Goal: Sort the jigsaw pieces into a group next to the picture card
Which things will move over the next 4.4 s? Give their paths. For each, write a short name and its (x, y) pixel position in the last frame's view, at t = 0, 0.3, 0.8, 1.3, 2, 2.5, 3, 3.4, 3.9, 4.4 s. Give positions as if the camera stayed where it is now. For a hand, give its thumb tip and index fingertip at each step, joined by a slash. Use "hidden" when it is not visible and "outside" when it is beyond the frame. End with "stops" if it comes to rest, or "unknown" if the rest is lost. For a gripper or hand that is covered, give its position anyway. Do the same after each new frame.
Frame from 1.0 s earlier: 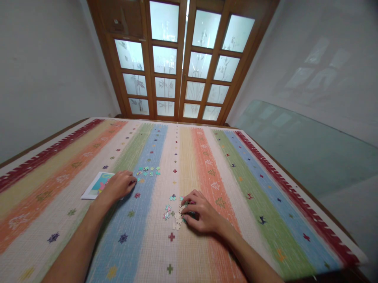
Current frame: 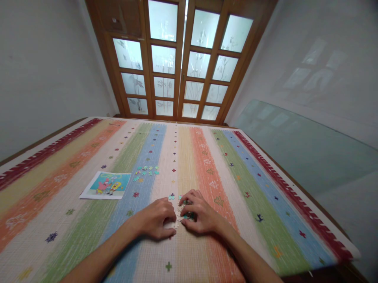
small jigsaw piece: (175, 225) (176, 221) (148, 181) (141, 178) hidden hidden hidden hidden hidden hidden
small jigsaw piece: hidden hidden hidden hidden hidden hidden (177, 216) (175, 216) (147, 178) hidden
left hand: (173, 232)/(169, 229) (172, 223)/(167, 228) (148, 181)/(147, 185) (140, 178)/(139, 178) (167, 206)/(168, 206) (170, 220)/(175, 215) (169, 218)/(174, 216) (169, 214)/(170, 216) (147, 178)/(146, 182) (147, 182)/(148, 186)
right hand: (183, 222)/(182, 219) (184, 222)/(182, 219) (184, 223)/(182, 221) (182, 223)/(179, 217) (180, 222)/(179, 216) (186, 224)/(185, 217) (184, 223)/(179, 216) (183, 225)/(180, 221) (183, 222)/(182, 223) (189, 210)/(189, 212)

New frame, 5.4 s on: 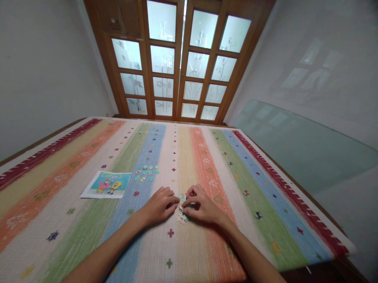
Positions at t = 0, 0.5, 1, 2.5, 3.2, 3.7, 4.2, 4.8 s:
small jigsaw piece: (181, 207) (180, 204) (178, 195) hidden hidden hidden hidden hidden
left hand: (177, 204)/(179, 207) (176, 205)/(177, 208) (175, 196)/(173, 200) (155, 181)/(157, 181) (171, 208)/(174, 207) (174, 211)/(174, 211) (183, 203)/(186, 201) (183, 200)/(187, 197)
right hand: (184, 211)/(183, 209) (184, 207)/(185, 207) (185, 200)/(183, 203) (193, 192)/(191, 196) (192, 200)/(189, 199) stops

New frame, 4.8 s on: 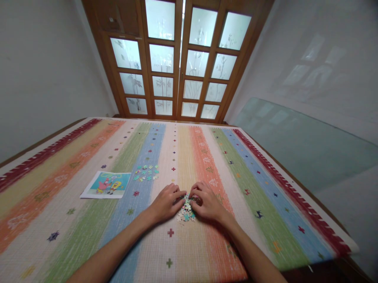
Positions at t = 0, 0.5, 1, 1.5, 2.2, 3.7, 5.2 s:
small jigsaw piece: hidden hidden (187, 199) (187, 197) (158, 178) (136, 187) hidden
left hand: (183, 200)/(187, 197) (182, 199)/(185, 199) (183, 200)/(185, 199) (185, 200)/(186, 199) (155, 182)/(158, 178) (134, 186)/(132, 187) (134, 187)/(134, 187)
right hand: (193, 201)/(190, 201) (192, 202)/(191, 203) (190, 202)/(190, 203) (189, 200)/(190, 201) (190, 195)/(189, 195) (189, 197)/(187, 200) (193, 191)/(193, 195)

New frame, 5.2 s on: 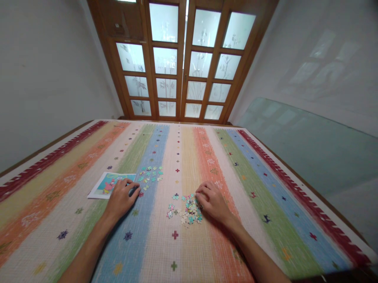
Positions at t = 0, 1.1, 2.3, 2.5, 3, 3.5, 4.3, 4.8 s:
small jigsaw piece: hidden (192, 196) (191, 200) (189, 201) (157, 185) (154, 185) stops
left hand: (139, 188)/(139, 188) (146, 189)/(148, 187) (189, 205)/(193, 202) (188, 205)/(192, 203) (155, 184)/(156, 186) (151, 188)/(153, 186) (175, 197)/(180, 196) (185, 209)/(189, 209)
right hand: (198, 193)/(197, 197) (196, 197)/(190, 197) (193, 202)/(193, 204) (191, 203)/(191, 204) (193, 201)/(190, 203) (194, 200)/(191, 202) (190, 213)/(190, 208) (199, 208)/(197, 207)

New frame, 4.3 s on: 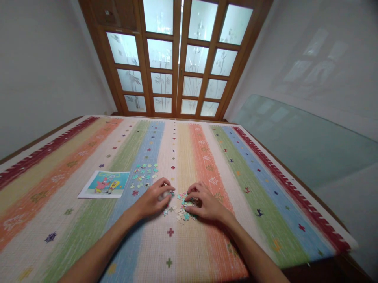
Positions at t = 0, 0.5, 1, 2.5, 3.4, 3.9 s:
small jigsaw piece: hidden hidden hidden (188, 200) (173, 189) (155, 184)
left hand: (170, 195)/(175, 193) (181, 205)/(184, 206) (182, 206)/(186, 206) (185, 206)/(186, 207) (170, 190)/(169, 194) (153, 184)/(150, 188)
right hand: (185, 209)/(185, 205) (194, 204)/(192, 203) (193, 205)/(188, 205) (194, 204)/(190, 204) (189, 197)/(188, 198) (190, 196)/(189, 197)

